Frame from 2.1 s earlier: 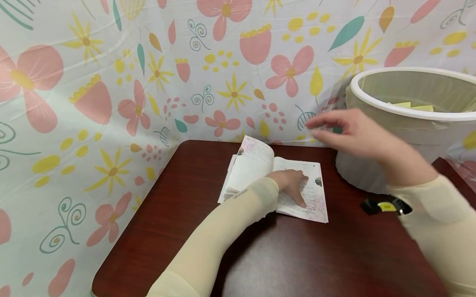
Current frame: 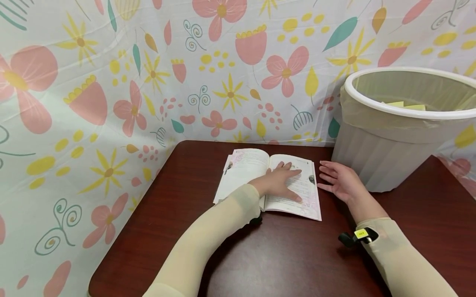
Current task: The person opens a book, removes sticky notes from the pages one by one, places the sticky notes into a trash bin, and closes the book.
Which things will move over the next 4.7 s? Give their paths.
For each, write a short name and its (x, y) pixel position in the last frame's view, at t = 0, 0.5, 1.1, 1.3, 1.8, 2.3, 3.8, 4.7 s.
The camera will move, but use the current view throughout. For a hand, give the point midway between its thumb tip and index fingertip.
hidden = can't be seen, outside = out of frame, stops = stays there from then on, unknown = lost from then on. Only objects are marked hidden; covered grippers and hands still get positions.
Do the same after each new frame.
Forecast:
paperback book: (267, 183) (267, 183) (263, 182) (264, 182) (274, 180) (273, 176) (250, 179) (262, 183)
left hand: (310, 184) (308, 175) (296, 170) (297, 170) (308, 166) (308, 158) (246, 157) (258, 169)
right hand: (329, 160) (320, 163) (316, 165) (315, 165) (325, 156) (315, 150) (259, 183) (273, 187)

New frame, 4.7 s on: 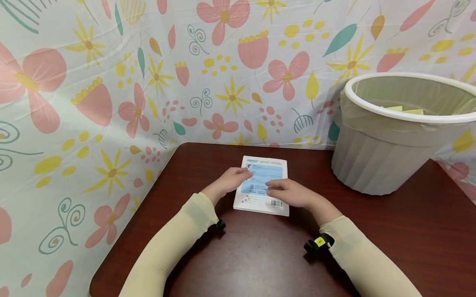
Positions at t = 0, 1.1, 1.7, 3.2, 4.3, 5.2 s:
paperback book: (263, 185) (269, 185) (270, 185) (268, 184) (305, 177) (314, 180)
left hand: (259, 171) (276, 174) (277, 178) (271, 178) (291, 178) (247, 159)
right hand: (274, 188) (297, 180) (291, 179) (290, 178) (325, 161) (310, 162)

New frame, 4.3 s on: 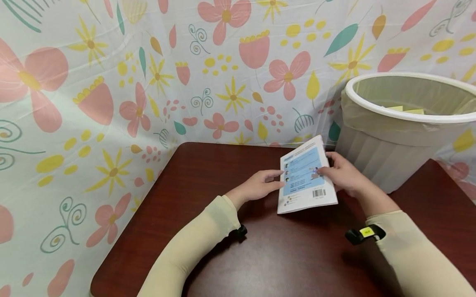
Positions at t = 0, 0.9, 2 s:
paperback book: (306, 177) (315, 180) (281, 184)
left hand: (292, 178) (248, 159) (237, 159)
right hand: (326, 161) (311, 162) (263, 173)

